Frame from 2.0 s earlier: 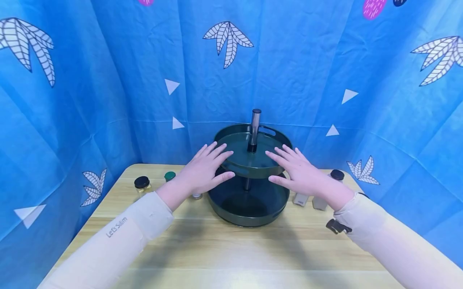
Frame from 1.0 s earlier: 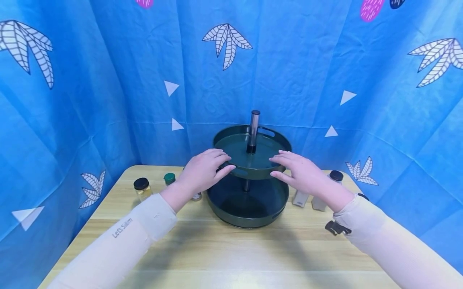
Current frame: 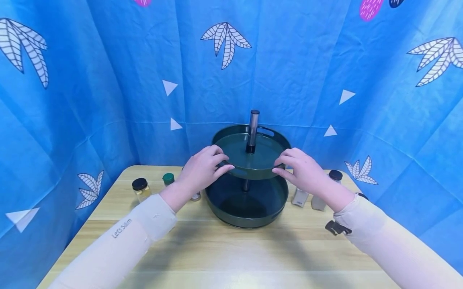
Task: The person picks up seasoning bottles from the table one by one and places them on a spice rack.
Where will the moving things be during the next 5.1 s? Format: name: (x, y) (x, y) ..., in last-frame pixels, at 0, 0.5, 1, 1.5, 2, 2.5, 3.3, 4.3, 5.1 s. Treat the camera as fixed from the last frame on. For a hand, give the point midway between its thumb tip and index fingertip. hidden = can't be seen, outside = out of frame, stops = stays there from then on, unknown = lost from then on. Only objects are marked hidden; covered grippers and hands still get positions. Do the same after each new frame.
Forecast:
left hand: (227, 165) (227, 165) (224, 163) (212, 165) (204, 171) (200, 176) (198, 180) stops

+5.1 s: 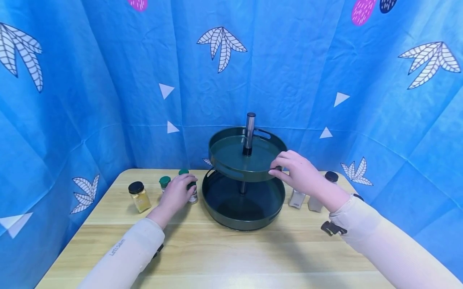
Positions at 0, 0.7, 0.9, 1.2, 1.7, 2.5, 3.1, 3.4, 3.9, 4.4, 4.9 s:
green-capped spice bottle: (192, 192) (191, 194) (190, 193) (191, 189) (193, 183) (194, 170) (196, 157) (199, 149) (200, 141) (204, 132) (214, 128)
left hand: (193, 183) (192, 185) (192, 183) (192, 179) (195, 172) (197, 158) (200, 144) (203, 136) (204, 127) (209, 118) (217, 113)

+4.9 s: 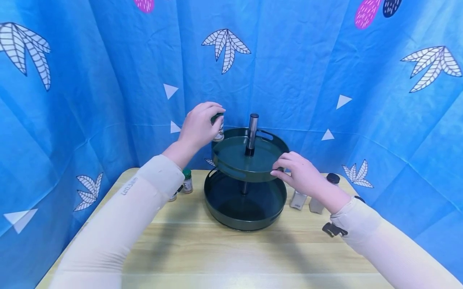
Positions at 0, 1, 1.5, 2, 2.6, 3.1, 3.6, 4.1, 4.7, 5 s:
green-capped spice bottle: (218, 128) (223, 136) (220, 138) stops
left hand: (221, 114) (227, 123) (225, 125) unknown

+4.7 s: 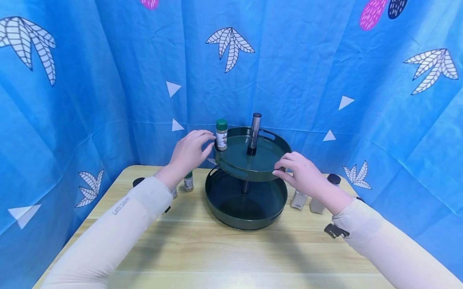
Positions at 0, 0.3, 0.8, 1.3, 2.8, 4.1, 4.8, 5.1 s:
left hand: (211, 142) (208, 146) (203, 155) (201, 161) (192, 171) stops

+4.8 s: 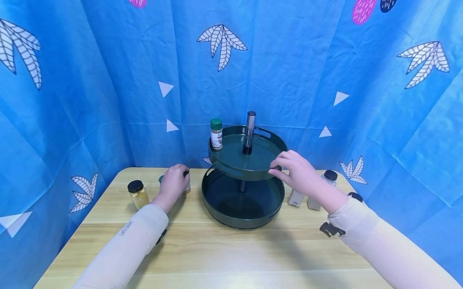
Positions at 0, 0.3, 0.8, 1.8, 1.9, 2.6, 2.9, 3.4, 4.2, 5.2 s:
green-capped spice bottle: (187, 181) (186, 183) (187, 185) (187, 181) (187, 180) (188, 173) (189, 170) (193, 164) (194, 150) (203, 137)
left hand: (185, 173) (186, 173) (186, 174) (188, 169) (188, 168) (189, 160) (191, 158) (194, 151) (195, 134) (205, 120)

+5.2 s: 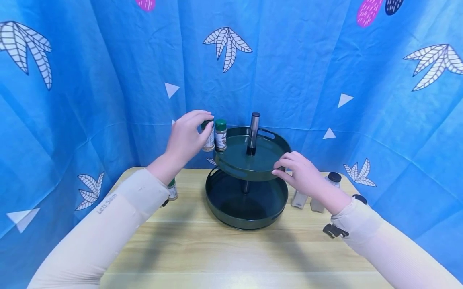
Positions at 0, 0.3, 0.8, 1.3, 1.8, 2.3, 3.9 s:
green-capped spice bottle: (208, 136) (211, 135) (222, 136) (222, 140) (222, 142) stops
left hand: (210, 120) (214, 119) (224, 120) (224, 124) (222, 128) (223, 131) (220, 134)

